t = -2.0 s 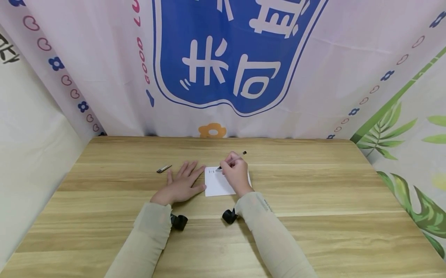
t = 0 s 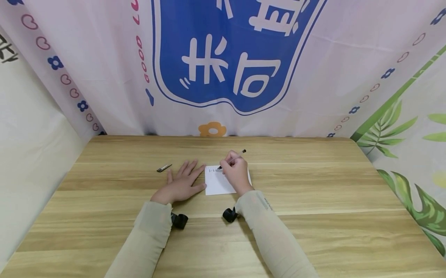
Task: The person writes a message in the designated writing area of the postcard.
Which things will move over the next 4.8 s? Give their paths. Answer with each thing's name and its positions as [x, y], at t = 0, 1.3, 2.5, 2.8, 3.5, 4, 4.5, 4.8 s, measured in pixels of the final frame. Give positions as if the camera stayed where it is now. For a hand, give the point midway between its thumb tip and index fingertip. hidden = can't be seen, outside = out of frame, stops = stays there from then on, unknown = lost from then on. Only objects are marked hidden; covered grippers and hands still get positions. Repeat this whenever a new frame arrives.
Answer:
clear pen with black grip: [231, 160] [231, 160] [231, 160] [234, 159] [250, 157] [265, 162] stops
left hand: [200, 174] [200, 174] [200, 174] [199, 174] [198, 175] [199, 175] [194, 164] [182, 157]
right hand: [219, 164] [219, 163] [219, 163] [221, 162] [235, 157] [248, 161] stops

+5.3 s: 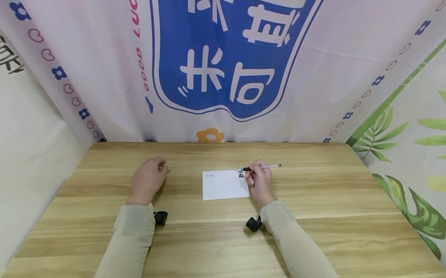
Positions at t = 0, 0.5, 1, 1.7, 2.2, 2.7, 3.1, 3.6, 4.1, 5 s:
clear pen with black grip: [260, 168] [259, 168] [259, 168] [258, 168] [258, 167] [258, 167] [256, 167] [249, 168] [244, 169] [239, 173]
pen cap with black clip: [165, 172] [164, 173] [163, 173] [174, 171] [185, 172] [197, 172] [206, 172] [211, 174] [214, 176] [215, 177]
left hand: [161, 164] [156, 172] [155, 174] [166, 170] [178, 172] [190, 172] [198, 173] [204, 176] stops
right hand: [245, 167] [243, 168] [243, 168] [243, 168] [243, 168] [243, 166] [240, 166] [235, 166] [231, 169] [229, 172]

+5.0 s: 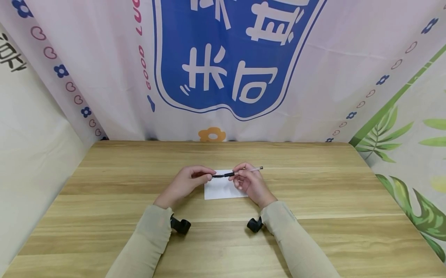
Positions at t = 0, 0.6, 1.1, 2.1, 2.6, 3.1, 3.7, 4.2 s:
clear pen with black grip: [241, 172] [240, 173] [241, 173] [240, 173] [237, 174] [231, 177] [231, 183] [228, 188]
pen cap with black clip: [217, 176] [218, 176] [220, 176] [220, 176] [217, 172] [211, 169] stops
left hand: [208, 175] [208, 175] [211, 175] [210, 175] [205, 170] [198, 164] [201, 166] [203, 164]
right hand: [231, 172] [229, 173] [231, 173] [230, 173] [227, 173] [220, 177] [220, 177] [219, 182]

